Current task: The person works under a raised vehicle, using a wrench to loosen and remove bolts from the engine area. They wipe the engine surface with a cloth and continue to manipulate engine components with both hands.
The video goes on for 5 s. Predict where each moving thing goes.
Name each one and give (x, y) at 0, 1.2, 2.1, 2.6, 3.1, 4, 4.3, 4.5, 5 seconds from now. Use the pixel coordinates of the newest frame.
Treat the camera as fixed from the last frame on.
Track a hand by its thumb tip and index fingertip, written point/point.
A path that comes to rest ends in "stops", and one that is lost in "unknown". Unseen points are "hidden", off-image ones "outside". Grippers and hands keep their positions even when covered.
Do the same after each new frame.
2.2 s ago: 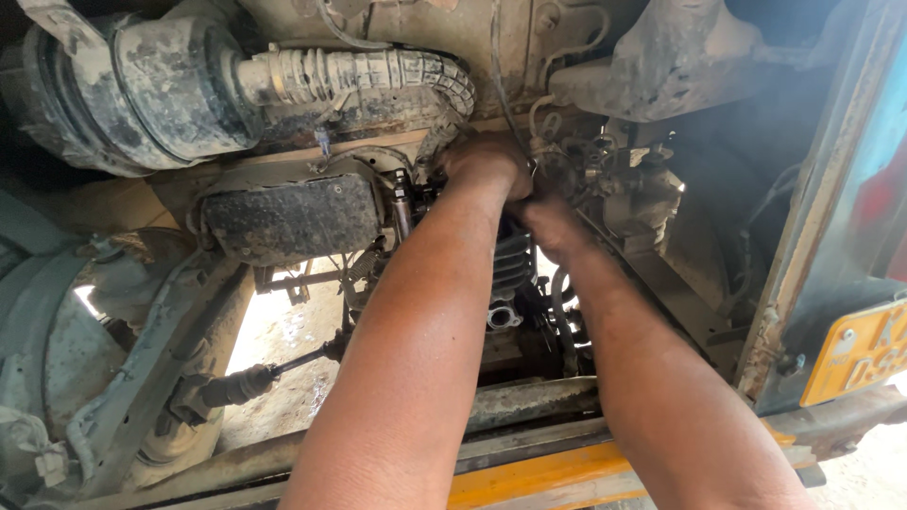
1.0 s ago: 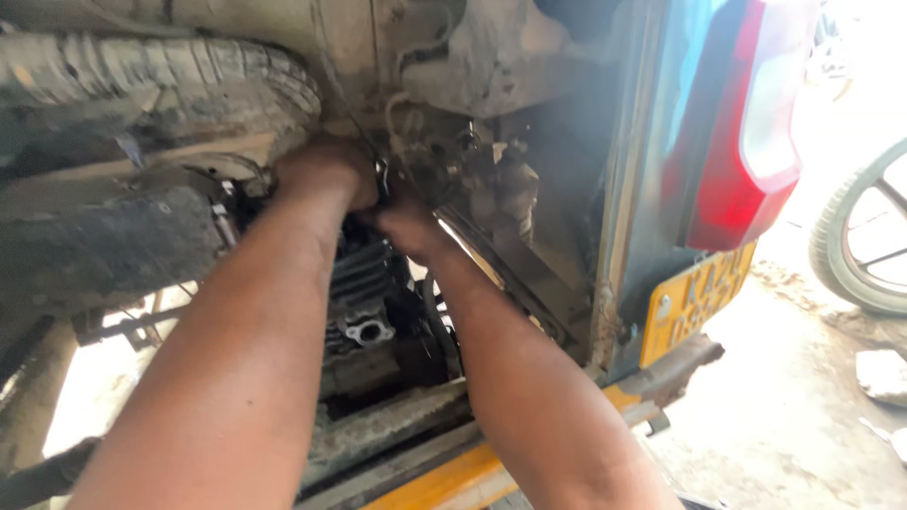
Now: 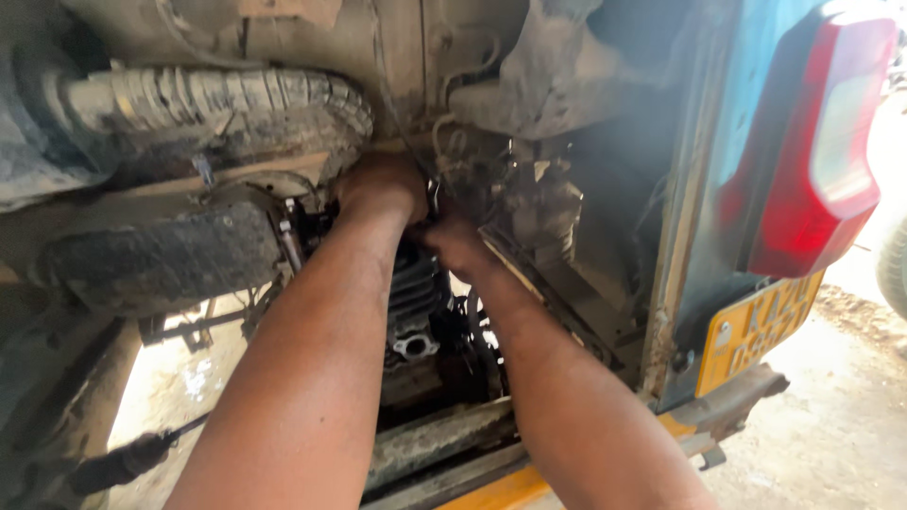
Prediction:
left hand: (416, 211)/(404, 182) (396, 122)/(388, 131) (390, 120)/(358, 94) (395, 120)/(357, 93) (393, 126)/(361, 101) (407, 194)/(390, 160) (398, 204)/(387, 174) (398, 196)/(377, 160) (401, 200)/(380, 163)
right hand: (401, 229)/(404, 194) (409, 212)/(411, 212) (387, 248)/(403, 225) (410, 247)/(408, 237) (396, 239)/(401, 231) (429, 230)/(429, 205) (424, 224)/(424, 208) stops

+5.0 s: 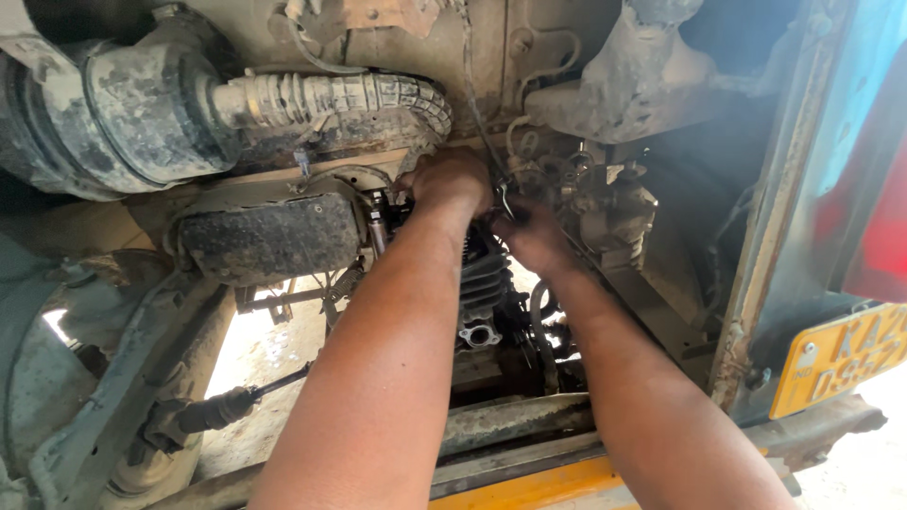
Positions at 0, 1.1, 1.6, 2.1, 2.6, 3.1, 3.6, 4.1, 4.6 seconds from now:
long silver ring spanner: (506, 204) (517, 270) (519, 275) (518, 274) (517, 273) (517, 274) hidden hidden hidden
left hand: (475, 198)/(457, 162) (495, 202)/(470, 169) (496, 196)/(474, 166) (496, 203)/(474, 175) (496, 203)/(472, 172) (492, 176)/(478, 160) (401, 277)/(391, 306) (343, 270)/(330, 269) (382, 214)/(362, 192)
right hand: (492, 224)/(496, 202) (478, 224)/(485, 188) (480, 226)/(483, 188) (480, 221)/(480, 191) (480, 224)/(478, 195) (489, 220)/(481, 196) (567, 163)/(551, 158) (590, 463)/(608, 465) (500, 231)/(502, 228)

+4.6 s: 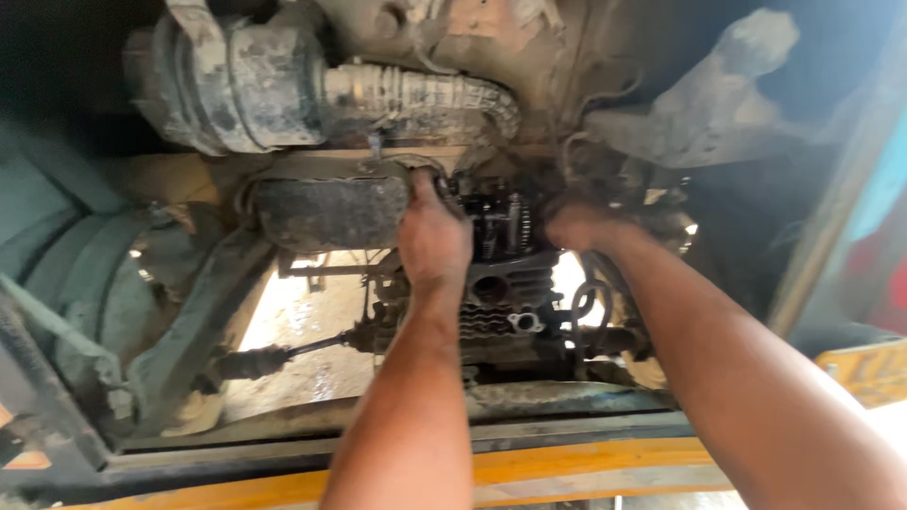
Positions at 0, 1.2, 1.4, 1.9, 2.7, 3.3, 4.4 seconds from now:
left hand: (445, 204)/(429, 181) (443, 200)/(420, 175) (444, 204)/(417, 171) (435, 196)/(414, 165) (434, 202)/(421, 184) (436, 191)/(423, 183) (530, 233)/(511, 208)
right hand: (543, 236)/(544, 233) (528, 230)/(535, 230) (528, 227)/(533, 225) (525, 203)/(521, 189) outside (530, 239)/(525, 189) (524, 250)/(523, 198)

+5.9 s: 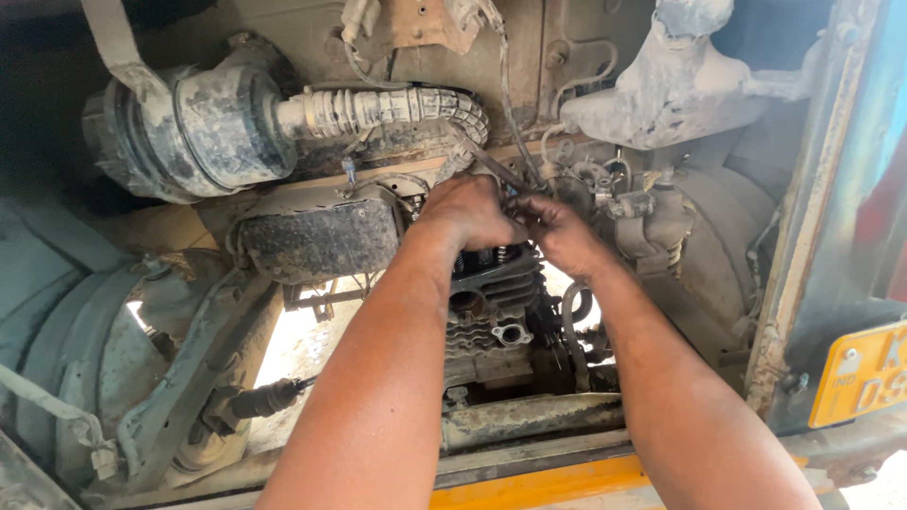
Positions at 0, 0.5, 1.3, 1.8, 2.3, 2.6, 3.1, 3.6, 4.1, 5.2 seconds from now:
toothed camshaft sprocket: hidden hidden (513, 217) (512, 207) (513, 212) (513, 224) (510, 222) (506, 225) (502, 233) (592, 228)
left hand: (524, 239)/(485, 216) (528, 234)/(485, 211) (518, 255)/(488, 219) (516, 247)/(490, 216) (516, 248)/(493, 210) (508, 232)/(495, 201) (500, 223)/(499, 191) (504, 208)/(497, 188) (507, 203)/(496, 182) (592, 228)/(591, 202)
right hand: (514, 223)/(504, 209) (518, 221)/(504, 208) (519, 231)/(507, 192) (511, 230)/(505, 192) (516, 229)/(514, 219) (522, 245)/(515, 232) (510, 243)/(509, 212) (508, 237)/(514, 219) (513, 232)/(518, 221) outside

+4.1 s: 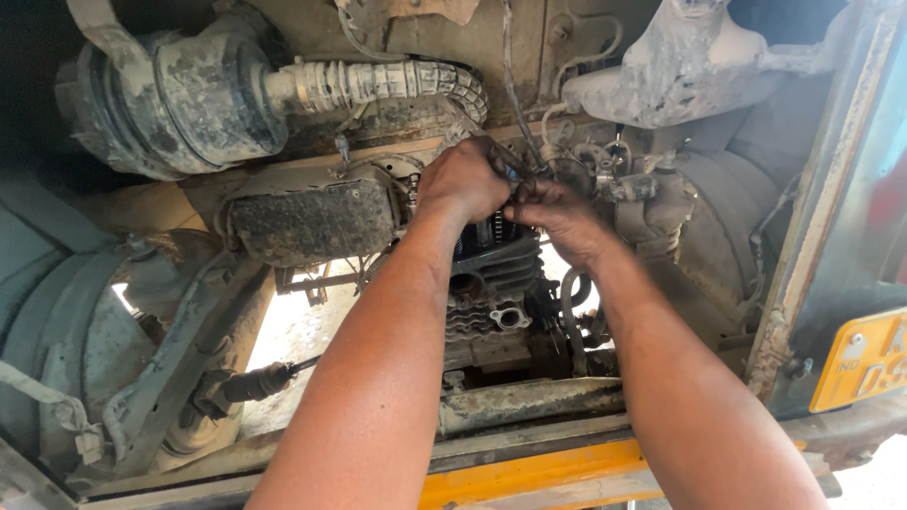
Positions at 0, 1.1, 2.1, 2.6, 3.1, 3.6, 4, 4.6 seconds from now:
toothed camshaft sprocket: (500, 215) (593, 205) (537, 304) (458, 351) (465, 348) (468, 348) (472, 344) (475, 345)
steel bolt: hidden hidden hidden (554, 317) outside outside stops
left hand: (506, 185)/(494, 162) (594, 210)/(593, 183) (562, 296)/(542, 267) (485, 339)/(466, 318) (471, 343)/(459, 341) (480, 344)/(464, 344) (482, 344)/(468, 348) (486, 350)/(470, 359)
right hand: (511, 215)/(516, 204) outside (539, 346)/(533, 315) (571, 280)/(563, 282) outside outside outside outside

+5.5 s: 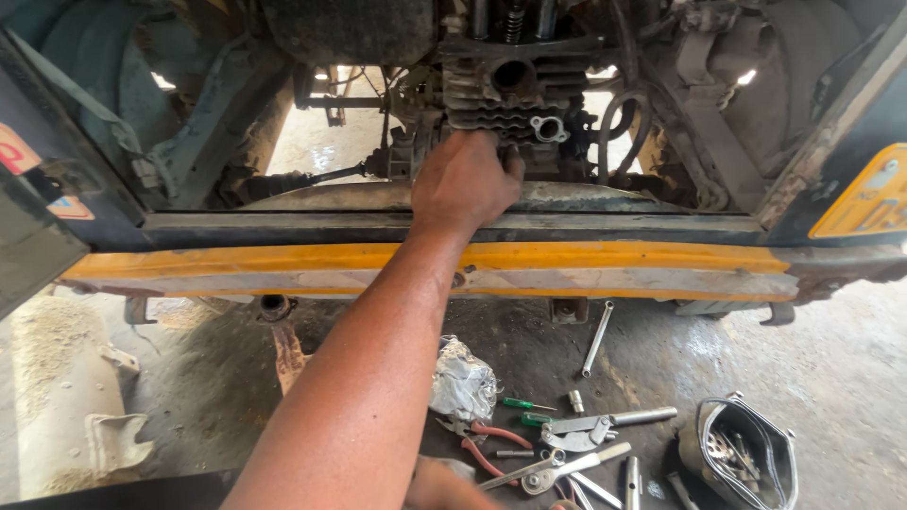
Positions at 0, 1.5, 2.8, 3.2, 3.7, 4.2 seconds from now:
grey cloth rag: (453, 472) (538, 155) (524, 178) (570, 126) (562, 108) (532, 125)
left hand: (519, 164)/(498, 176) (529, 208)/(540, 130) (552, 216)/(528, 137) (548, 208)/(539, 96) (555, 225)/(573, 119) (524, 230)/(565, 149)
right hand: (391, 489)/(402, 480) (542, 154)/(517, 171) (527, 169)/(516, 169) (617, 126)/(578, 99) (587, 104)/(558, 92) (550, 205)/(570, 185)

